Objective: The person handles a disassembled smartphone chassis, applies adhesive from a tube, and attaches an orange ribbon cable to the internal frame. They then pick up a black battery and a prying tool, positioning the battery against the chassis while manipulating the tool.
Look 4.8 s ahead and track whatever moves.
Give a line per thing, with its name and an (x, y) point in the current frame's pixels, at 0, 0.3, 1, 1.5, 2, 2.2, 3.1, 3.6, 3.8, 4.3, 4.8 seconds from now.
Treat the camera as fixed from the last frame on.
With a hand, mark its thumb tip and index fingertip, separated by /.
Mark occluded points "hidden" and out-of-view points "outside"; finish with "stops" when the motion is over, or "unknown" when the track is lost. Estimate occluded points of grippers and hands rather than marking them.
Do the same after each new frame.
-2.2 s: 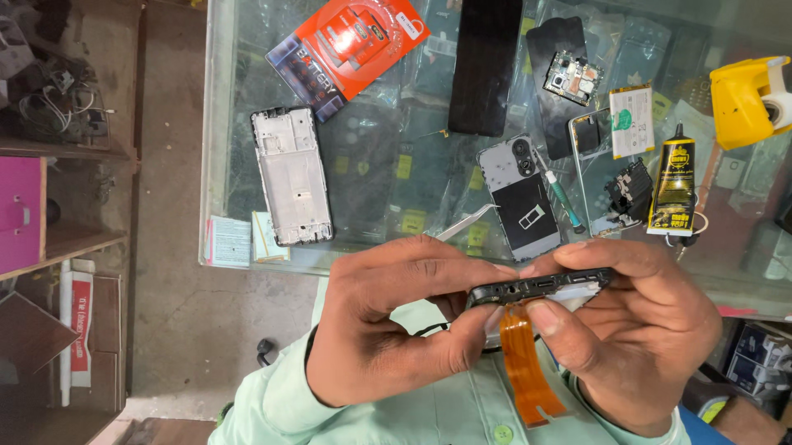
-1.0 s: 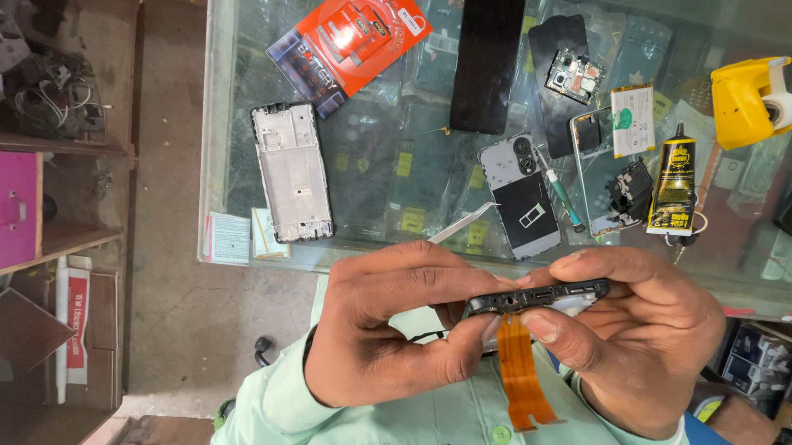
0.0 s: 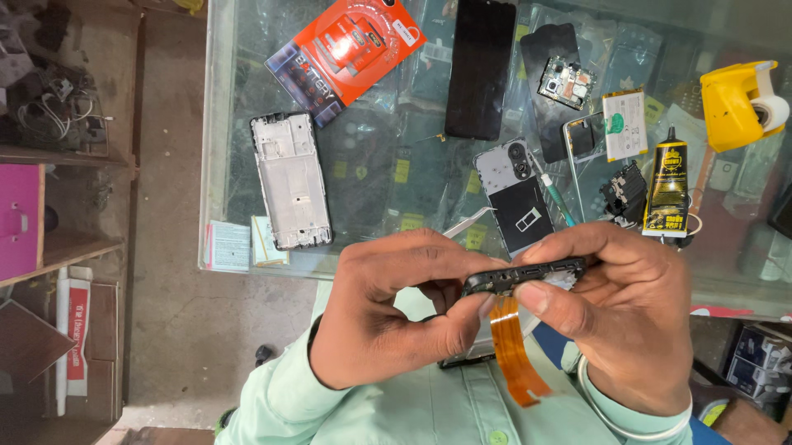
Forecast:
phone chassis with orange ribbon cable: (510, 303) (505, 266) (462, 124) (445, 138) (419, 159) (408, 164) (478, 105) (391, 130) (330, 142) (382, 194) (399, 213)
left hand: (477, 313)/(495, 271) (358, 190)/(474, 192) (465, 232)/(468, 163) (453, 207)/(459, 158) (436, 189)/(432, 144) (422, 178)/(420, 132) (375, 165)/(393, 107) (376, 169)/(370, 126) (326, 180)/(320, 141) (367, 219)/(366, 183) (386, 232)/(374, 191)
right hand: (537, 291)/(539, 254) (592, 213)/(597, 175) (504, 232)/(508, 196) (485, 233)/(496, 203) (462, 242)/(459, 210) (450, 247)/(446, 215) (500, 208)/(507, 180) (474, 214)/(459, 178) (501, 212)/(480, 180) (529, 248)/(540, 219) (598, 261)/(611, 247)

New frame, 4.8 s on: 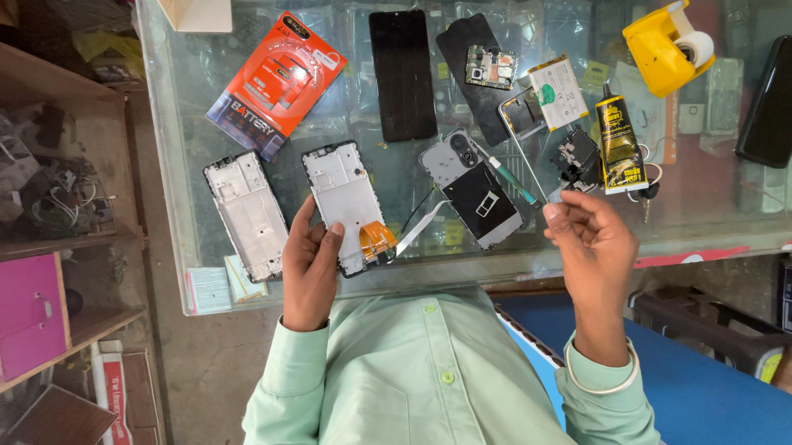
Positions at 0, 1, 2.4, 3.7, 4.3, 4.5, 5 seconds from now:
phone chassis with orange ribbon cable: (348, 208) (320, 184) stops
black phone display with green back: (403, 75) (403, 75) (348, 68) (388, 181) (391, 182) (382, 180) (376, 175)
thin black plastic sheet: (480, 78) (480, 78) (480, 78) (488, 78) (522, 10) outside (529, 275)
left hand: (337, 228)/(321, 193) (351, 182)/(302, 149) (296, 61)/(370, 29) (357, 172)/(363, 121) (352, 170)/(374, 124) (311, 152)/(379, 122) (289, 146)/(384, 111)
right hand: (550, 211)/(562, 195) (526, 227)/(540, 210) (559, 162)/(572, 146) (460, 57)/(490, 11) outside outside (522, 297)/(513, 263)

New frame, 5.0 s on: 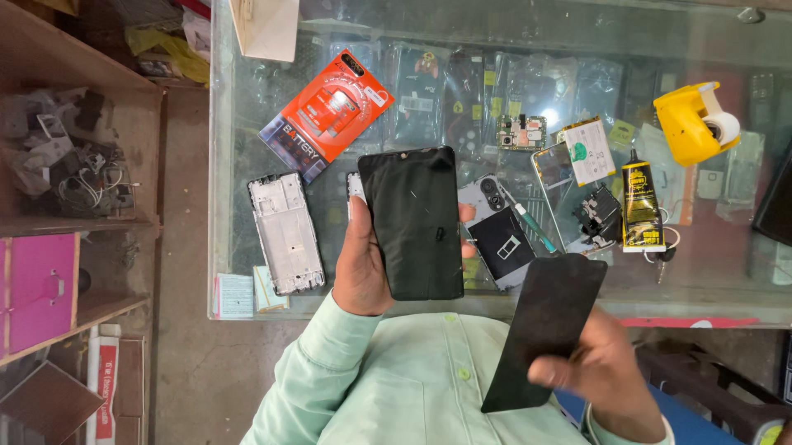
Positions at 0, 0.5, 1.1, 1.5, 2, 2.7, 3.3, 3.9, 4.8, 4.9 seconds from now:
black phone display with green back: (415, 222) (444, 301) (433, 315) (430, 334) (432, 333) (438, 335) (441, 342) (444, 354) (455, 385) (456, 386)
thin black plastic sheet: (544, 331) (684, 226) (669, 270) (660, 315) (661, 318) (661, 303) (654, 310) (669, 327) outside outside
left hand: (349, 198)/(435, 174) (380, 262)/(460, 199) (353, 255)/(473, 226) (347, 273)/(478, 249) (351, 269)/(482, 250) (362, 276)/(496, 265) (369, 278)/(498, 279) (372, 319)/(514, 289) (393, 432)/(511, 311) (396, 433)/(512, 312)
right hand: (540, 358)/(534, 323) (567, 260)/(574, 245) (537, 268)/(563, 247) (537, 282)/(561, 276) (536, 289)/(568, 270) (530, 295)/(550, 273) (545, 320)/(554, 294) (577, 334)/(592, 306) outside/(651, 424) outside/(647, 424)

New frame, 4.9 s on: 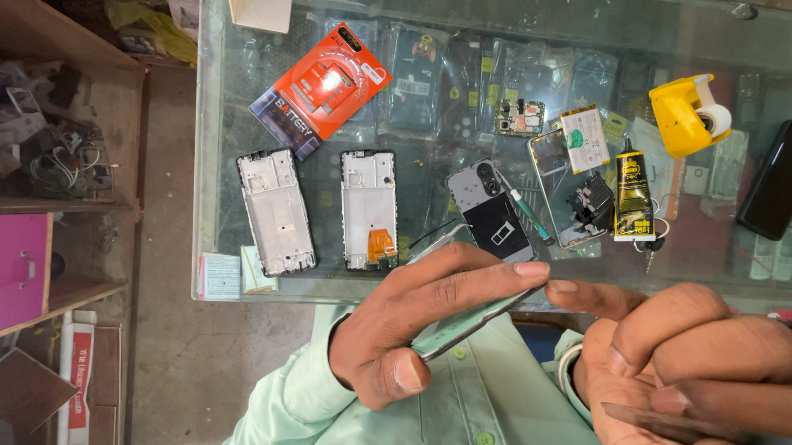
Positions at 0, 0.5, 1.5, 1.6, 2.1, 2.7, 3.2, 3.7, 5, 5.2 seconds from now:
black phone display with green back: (470, 323) (471, 326) (463, 322) (464, 324) (469, 328) (470, 333) (468, 339) (472, 337) (485, 331) (473, 321)
thin black plastic sheet: (687, 428) (675, 427) (682, 395) (684, 393) (702, 383) (695, 403) (708, 385) (716, 377) (696, 246) (671, 228)
left hand: (406, 371)/(519, 268) (417, 375)/(521, 260) (424, 370)/(512, 257) (425, 370)/(514, 261) (406, 363)/(518, 277) (418, 375)/(519, 270) (396, 372)/(522, 292) (403, 367)/(527, 295) (476, 303)/(477, 249) (491, 295)/(494, 248)
right hand: (668, 418)/(646, 385) (657, 380)/(589, 328) (677, 379)/(658, 361) (693, 379)/(670, 359) (736, 380)/(686, 359) (721, 398)/(680, 366) (735, 378)/(676, 364) (738, 372)/(682, 361) (679, 289)/(623, 251) (653, 297)/(605, 256)

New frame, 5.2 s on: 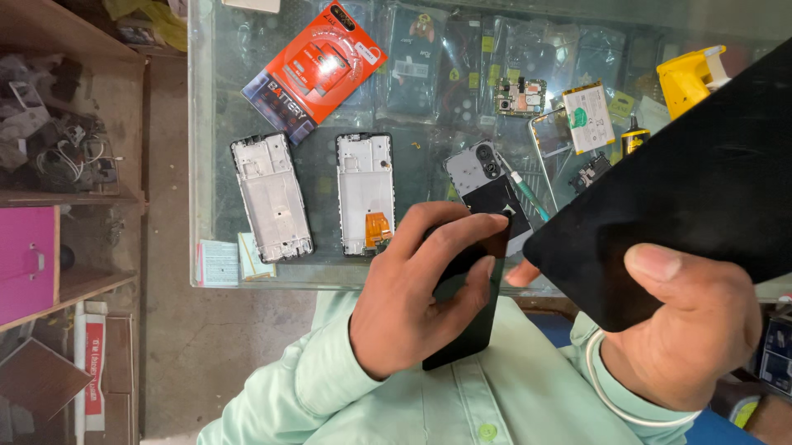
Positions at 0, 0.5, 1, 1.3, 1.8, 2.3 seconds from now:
thin black plastic sheet: (674, 192) (664, 256) (651, 295) (654, 300) (647, 291) (649, 260)
left hand: (484, 268)/(485, 217) (463, 291)/(453, 237) (467, 296)/(455, 244) (467, 295)/(455, 243) (476, 296)/(457, 247) (483, 298)/(463, 251)
right hand: (653, 266)/(604, 226) (600, 263)/(590, 217) (534, 260)/(554, 245) (531, 260)/(550, 247) (524, 268)/(540, 251) (531, 275)/(541, 260)

